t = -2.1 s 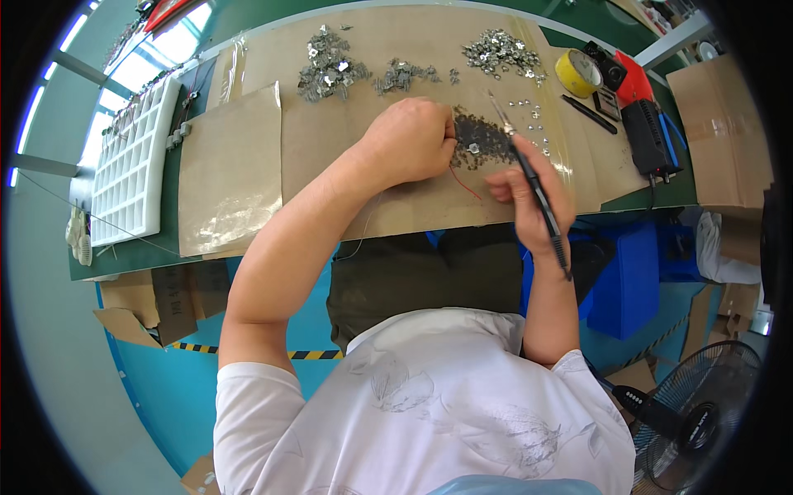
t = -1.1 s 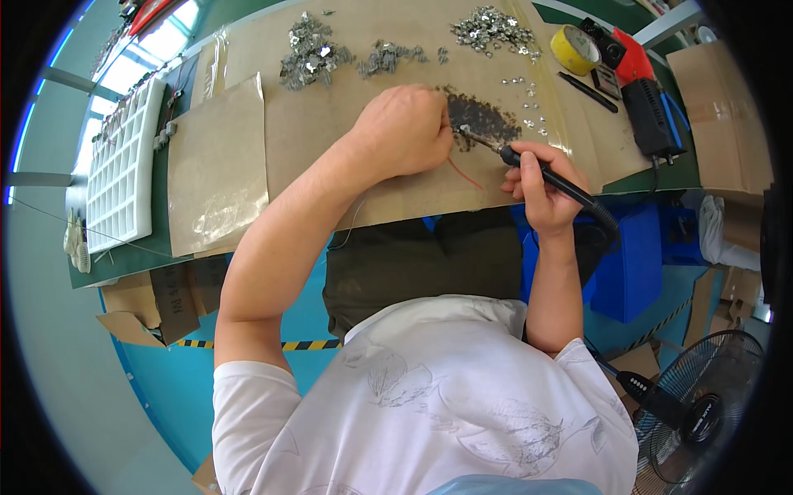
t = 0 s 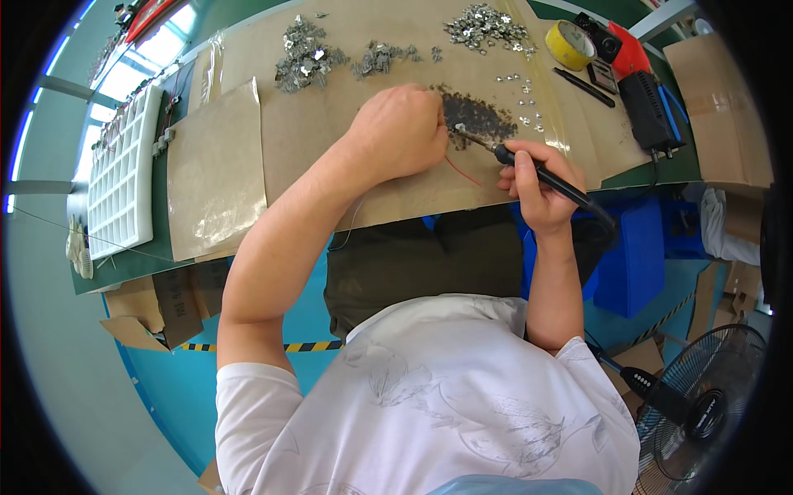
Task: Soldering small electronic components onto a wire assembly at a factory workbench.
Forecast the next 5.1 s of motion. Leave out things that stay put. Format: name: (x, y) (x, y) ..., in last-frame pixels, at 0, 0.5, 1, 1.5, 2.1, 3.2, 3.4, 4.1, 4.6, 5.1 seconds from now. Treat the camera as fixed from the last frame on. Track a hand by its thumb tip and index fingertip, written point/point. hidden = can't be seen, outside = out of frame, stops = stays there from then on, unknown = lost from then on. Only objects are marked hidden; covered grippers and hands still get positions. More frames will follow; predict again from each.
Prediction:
black soldering iron: (525, 165) (583, 147) (555, 152) (515, 144) (518, 147) (558, 179) (552, 180) (551, 180) (555, 179) (559, 179)
red and black wire assembly with small circuit board: (450, 163) (445, 163) (448, 161) (446, 160) (430, 132) hidden hidden hidden hidden hidden
thin solder wire: (352, 220) (348, 226) (351, 224) (348, 222) (345, 239) (387, 218) stops
small silver metal contact plate: (460, 127) (460, 127) (460, 127) (460, 127) (432, 102) hidden hidden hidden hidden hidden
small silver metal spring contact: hidden hidden (528, 139) (487, 134) hidden (495, 138) stops
left hand: (434, 127)/(427, 125) (431, 128)/(424, 125) (435, 129)/(427, 125) (432, 127)/(424, 124) (414, 107)/(406, 103) (465, 127)/(460, 122) (465, 133)/(460, 128) (468, 132)/(463, 126) stops
right hand: (518, 155)/(512, 147) (565, 135)/(569, 118) (537, 140)/(537, 124) (499, 138)/(494, 121) (501, 138)/(498, 121) (556, 161)/(553, 157) (549, 167)/(547, 162) (545, 163)/(543, 162) unknown

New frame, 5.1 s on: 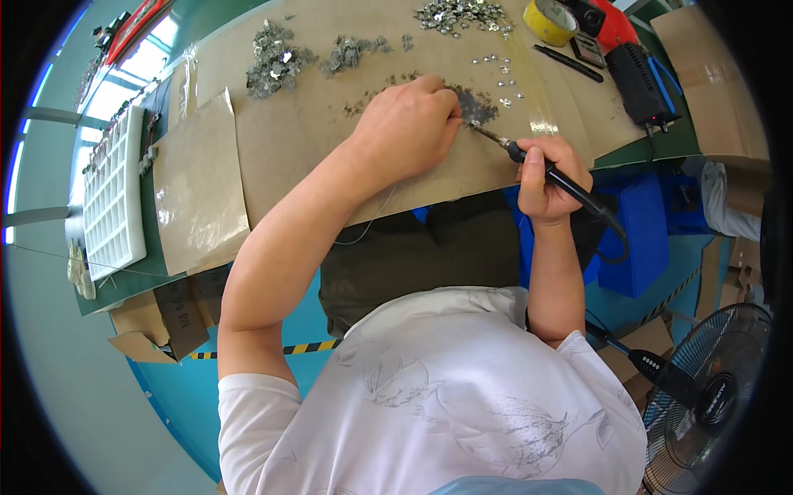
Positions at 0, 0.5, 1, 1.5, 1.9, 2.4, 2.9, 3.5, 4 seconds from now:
black soldering iron: (547, 160) (551, 159) (540, 125) (494, 127) (544, 124) (522, 136) (521, 146) (548, 124) (548, 163)
small silver metal spring contact: (475, 124) (475, 124) hidden hidden hidden (492, 133) (488, 143) (474, 125) (474, 125)
left hand: (452, 121)/(446, 117) (449, 104)/(446, 99) (433, 100)/(441, 98) (436, 135)/(436, 126) (444, 126)/(445, 120) (447, 126)/(443, 117) (448, 131)/(444, 124) (447, 122)/(443, 117) (452, 129)/(447, 125)

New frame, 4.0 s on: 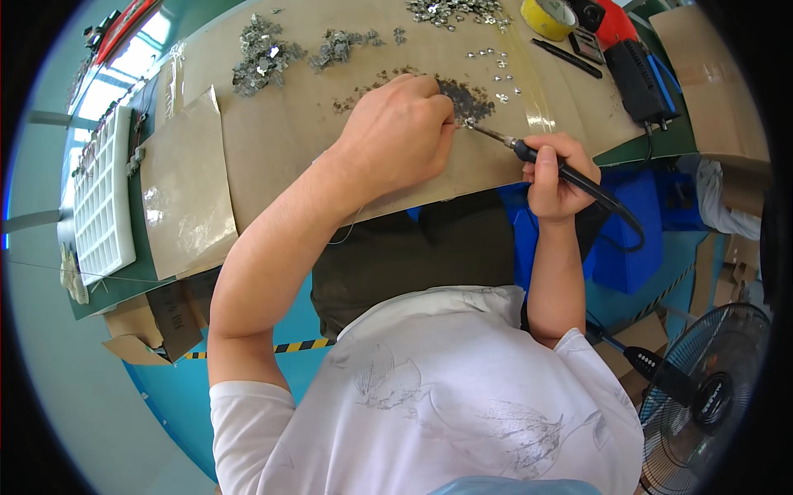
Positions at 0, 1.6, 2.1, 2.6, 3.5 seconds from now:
black soldering iron: (545, 161) (539, 166) (547, 157) (471, 36) (524, 93)
red and black wire assembly with small circuit board: hidden hidden (324, 157) (346, 153) (331, 153)
right hand: (541, 144)/(533, 141) (534, 149)/(528, 147) (545, 140)/(538, 136) (444, 27)/(428, 6) (488, 93)/(496, 62)

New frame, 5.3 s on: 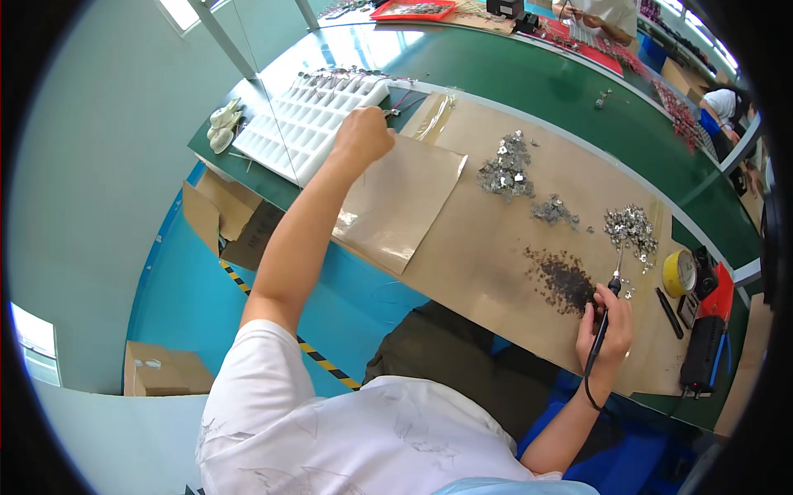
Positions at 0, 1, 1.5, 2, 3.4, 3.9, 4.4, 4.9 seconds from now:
black soldering iron: (607, 312) (609, 313) (607, 315) (600, 318) (600, 361) stops
red and black wire assembly with small circuit board: (392, 113) (394, 112) (528, 313) stops
left hand: (389, 132)/(379, 130) (405, 121)/(400, 112) (497, 286)/(514, 276) (592, 255)/(586, 250) (565, 291)/(564, 285) stops
right hand: (596, 305)/(602, 286) (600, 309)/(608, 292) (592, 309)/(603, 291) (586, 314)/(593, 297) (601, 348)/(602, 344) stops

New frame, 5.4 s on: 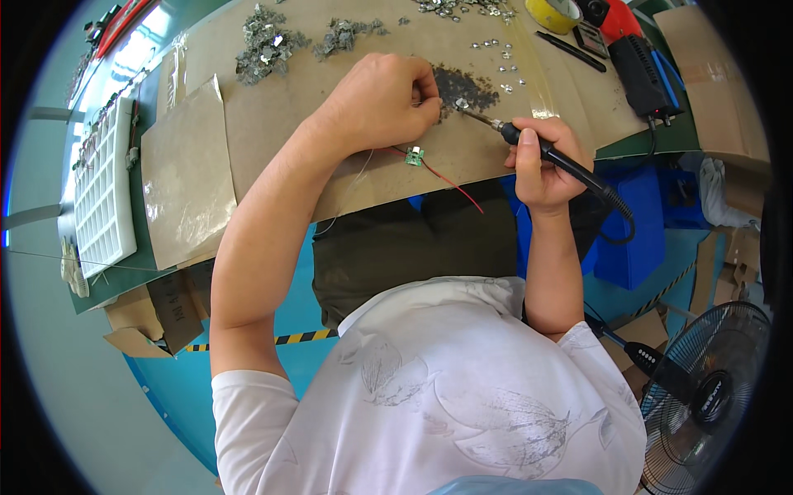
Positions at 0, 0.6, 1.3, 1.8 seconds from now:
black soldering iron: (533, 144) (532, 144) (483, 165) (493, 156)
red and black wire assembly with small circuit board: (411, 156) (411, 156) (411, 153) (451, 143)
thin solder wire: (346, 198) (349, 199) (348, 217) (327, 187)
left hand: (432, 103)/(424, 95) (436, 105)/(428, 99) (410, 52)/(407, 60) (435, 140)/(445, 128)
right hand: (522, 129)/(519, 124) (521, 129)/(520, 124) (456, 171)/(456, 146) (461, 148)/(466, 126)

